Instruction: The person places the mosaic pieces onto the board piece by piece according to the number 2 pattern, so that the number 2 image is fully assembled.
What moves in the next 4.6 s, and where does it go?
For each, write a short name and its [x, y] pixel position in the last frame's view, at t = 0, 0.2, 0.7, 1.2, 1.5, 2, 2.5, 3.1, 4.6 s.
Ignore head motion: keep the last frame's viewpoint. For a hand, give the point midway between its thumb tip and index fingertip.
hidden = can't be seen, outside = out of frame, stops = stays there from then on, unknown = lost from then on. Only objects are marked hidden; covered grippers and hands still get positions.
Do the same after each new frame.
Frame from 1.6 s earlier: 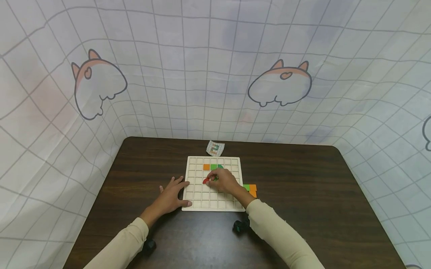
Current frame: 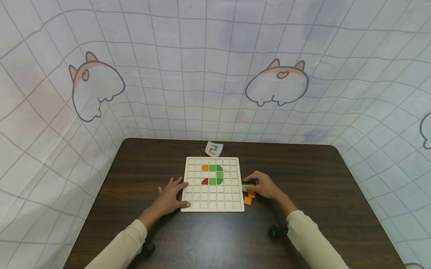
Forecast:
green square mosaic tile: [245, 188] [245, 188] [245, 187] [245, 187] [246, 188] [245, 187] [246, 187] [245, 186] [237, 186]

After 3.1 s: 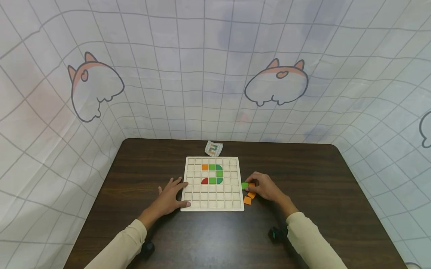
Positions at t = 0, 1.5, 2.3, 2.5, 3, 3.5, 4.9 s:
green square mosaic tile: [245, 185] [237, 186] [223, 187] [220, 187] [212, 187] [208, 189] [205, 188]
right hand: [244, 184] [235, 185] [222, 186] [219, 185] [212, 185] [207, 186] [205, 186]

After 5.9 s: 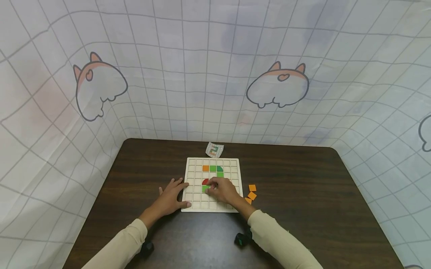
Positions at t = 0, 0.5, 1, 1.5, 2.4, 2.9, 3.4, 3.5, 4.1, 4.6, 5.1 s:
right hand: [206, 186] [205, 187] [209, 185] [232, 182] [252, 186] [250, 185] [250, 185] [250, 186] [249, 184] [250, 181] [244, 184]

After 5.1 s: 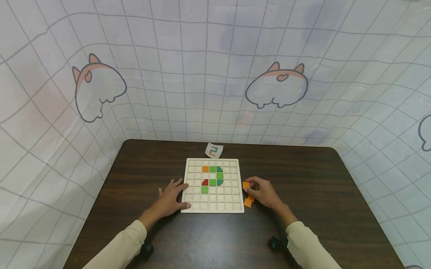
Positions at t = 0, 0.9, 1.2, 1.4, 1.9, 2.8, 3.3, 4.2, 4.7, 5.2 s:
orange square mosaic tile: [246, 185] [231, 186] [224, 187] [221, 187] [214, 192] [204, 197] stops
right hand: [244, 184] [230, 185] [224, 185] [221, 186] [213, 191] [204, 195] [204, 195] [218, 190] [244, 192] [250, 196]

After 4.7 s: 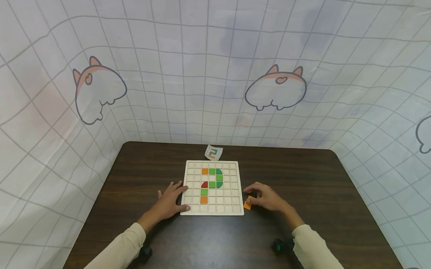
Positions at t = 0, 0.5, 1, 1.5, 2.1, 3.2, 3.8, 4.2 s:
orange square mosaic tile: [250, 199] [250, 199] [251, 199] [252, 199] [252, 198] [253, 191] [246, 193] [241, 194]

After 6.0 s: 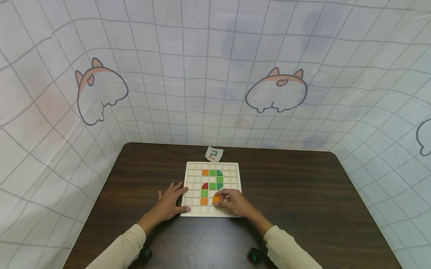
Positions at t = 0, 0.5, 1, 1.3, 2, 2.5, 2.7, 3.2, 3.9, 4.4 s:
orange square mosaic tile: [248, 206] [248, 206] [248, 206] [248, 206] [248, 206] [247, 206] [247, 207] [246, 205] [247, 196] [242, 198]
right hand: [214, 198] [212, 200] [211, 199] [212, 200] [240, 196] [243, 203] [243, 203] [244, 203] [244, 195] [239, 195]

